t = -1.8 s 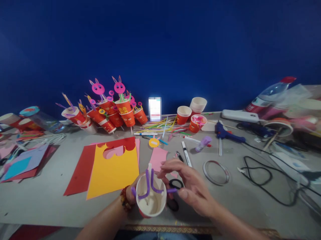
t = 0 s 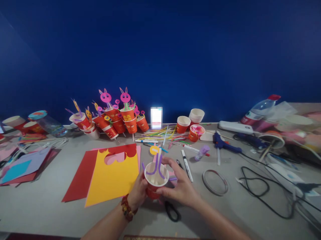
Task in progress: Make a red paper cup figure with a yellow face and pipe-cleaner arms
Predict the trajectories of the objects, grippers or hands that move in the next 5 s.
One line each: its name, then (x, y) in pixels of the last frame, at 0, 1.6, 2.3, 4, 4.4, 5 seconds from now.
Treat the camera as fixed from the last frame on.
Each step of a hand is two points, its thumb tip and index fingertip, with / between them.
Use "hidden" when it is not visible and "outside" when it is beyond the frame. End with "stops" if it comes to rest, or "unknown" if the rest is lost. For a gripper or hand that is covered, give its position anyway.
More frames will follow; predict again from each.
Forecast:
red paper cup with purple pipe-cleaner arms: (156, 181) (147, 171) (146, 173) (132, 160) stops
yellow paper bunny face: (154, 151) (154, 151) (154, 151) (155, 148) (159, 163) (162, 176)
left hand: (146, 180)/(155, 168) (144, 172)/(149, 162) (142, 178)/(147, 164) (116, 159)/(115, 147) (142, 182)/(142, 176) (159, 177)/(160, 180)
right hand: (157, 191)/(160, 159) (152, 180)/(150, 184) (150, 182)/(150, 182) (155, 151)/(157, 144) (160, 170)/(160, 154) (171, 179)/(166, 176)

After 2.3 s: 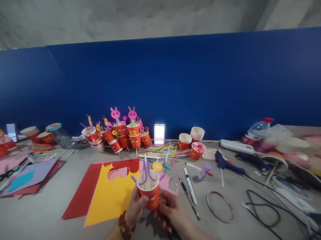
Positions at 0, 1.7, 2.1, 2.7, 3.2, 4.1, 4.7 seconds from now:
red paper cup with purple pipe-cleaner arms: (149, 191) (136, 175) stops
yellow paper bunny face: (157, 167) (157, 164) (162, 179) (165, 193) stops
left hand: (145, 195)/(150, 181) (120, 173)/(120, 162) (146, 199)/(146, 193) (162, 194)/(163, 199) (162, 199)/(165, 202) (160, 204)/(163, 205) (160, 203)/(163, 205)
right hand: (153, 200)/(152, 201) (158, 167)/(160, 160) (163, 188)/(163, 171) (173, 197)/(168, 194) (170, 197)/(164, 195) (170, 200)/(162, 196) (169, 201)/(163, 196)

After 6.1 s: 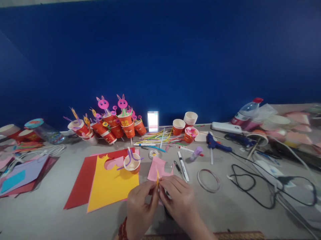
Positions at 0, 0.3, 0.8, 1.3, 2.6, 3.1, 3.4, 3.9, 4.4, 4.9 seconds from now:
yellow paper bunny face: (158, 179) (159, 180) (159, 178) (159, 180) (161, 181) (159, 182) (158, 188) (152, 187) (166, 173) (164, 175)
left hand: (155, 187)/(159, 187) (156, 188)/(159, 188) (156, 188)/(159, 186) (155, 187)/(159, 187) (156, 188)/(160, 187) (151, 180)/(152, 184) (156, 182)/(158, 191) (158, 189)/(158, 195) (125, 180)/(119, 182) (138, 169)/(129, 147)
right hand: (163, 185)/(158, 187) (164, 186)/(161, 190) (163, 184)/(159, 187) (165, 183)/(160, 187) (166, 184)/(162, 188) (184, 178)/(183, 183) (187, 177)/(183, 175) (163, 181)/(162, 182) (173, 172)/(175, 177) (172, 174)/(173, 178)

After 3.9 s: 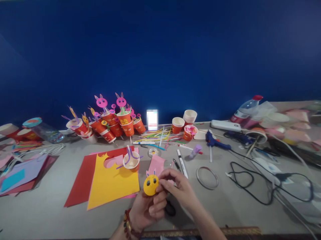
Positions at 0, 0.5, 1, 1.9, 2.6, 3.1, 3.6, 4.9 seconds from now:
red paper cup with purple pipe-cleaner arms: (131, 162) (131, 162) (131, 162) (152, 212) (155, 215) (152, 212) (159, 211) (156, 212)
yellow paper bunny face: (151, 185) (165, 171) (163, 173) (158, 170) (154, 168) (154, 172) stops
left hand: (157, 187)/(157, 192) (124, 178)/(118, 180) (137, 167)/(129, 145) (157, 205)/(160, 183) (155, 181)/(157, 181) (156, 181)/(160, 180) (157, 181)/(162, 175) (158, 181)/(162, 178)
right hand: (162, 179)/(161, 180) (172, 170)/(174, 175) (171, 172)/(172, 176) (165, 170)/(167, 172) (159, 168)/(161, 171) (159, 169)/(163, 171) (159, 166)/(163, 169) (159, 168)/(164, 172)

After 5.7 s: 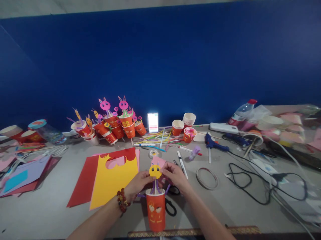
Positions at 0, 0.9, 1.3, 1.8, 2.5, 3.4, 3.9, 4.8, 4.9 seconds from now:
red paper cup with purple pipe-cleaner arms: (156, 209) (159, 197) (157, 174) (157, 175) (157, 177) (159, 178) (160, 179) (161, 209) (158, 199)
yellow paper bunny face: (155, 171) (158, 186) (164, 213) (164, 216) (165, 219) (165, 220) (165, 220) (158, 186) (155, 179)
left hand: (159, 178)/(161, 179) (158, 189)/(165, 184) (159, 205)/(171, 198) (160, 206)/(168, 200) (159, 212)/(164, 208) (160, 208)/(162, 210) (164, 211)/(165, 212) (156, 190)/(153, 184) (154, 184)/(151, 176)
right hand: (160, 169)/(164, 172) (163, 186)/(162, 182) (169, 212)/(162, 198) (170, 212)/(163, 203) (168, 217)/(163, 211) (169, 218)/(165, 212) (171, 219)/(165, 215) (169, 199)/(165, 181) (180, 201)/(167, 170)

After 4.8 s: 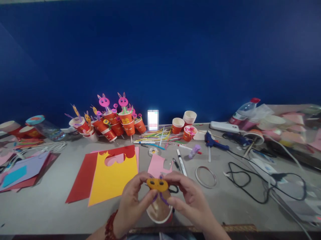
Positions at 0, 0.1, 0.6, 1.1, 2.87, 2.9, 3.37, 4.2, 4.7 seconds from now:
red paper cup with purple pipe-cleaner arms: (160, 208) (157, 197) (156, 199) (157, 192) (159, 193) (159, 193) (157, 194) (149, 193) (154, 188)
yellow paper bunny face: (157, 185) (154, 177) (153, 161) (155, 155) (162, 156) (162, 156) (162, 157) (151, 158) (156, 161)
blue hot glue gun: (213, 142) (213, 142) (213, 142) (213, 142) (213, 142) (213, 142) (213, 142) (211, 140) (251, 137)
left hand: (155, 189)/(152, 183) (153, 183)/(150, 174) (144, 161)/(147, 158) (145, 185)/(146, 177) (149, 176)/(151, 175) (149, 176)/(152, 174) unknown
right hand: (168, 198)/(164, 180) (179, 201)/(166, 169) (160, 198)/(161, 166) (163, 186)/(162, 162) (167, 192)/(168, 161) (168, 192)/(169, 160) (162, 194)/(174, 160) (210, 140)/(209, 136) (236, 139)/(234, 140)

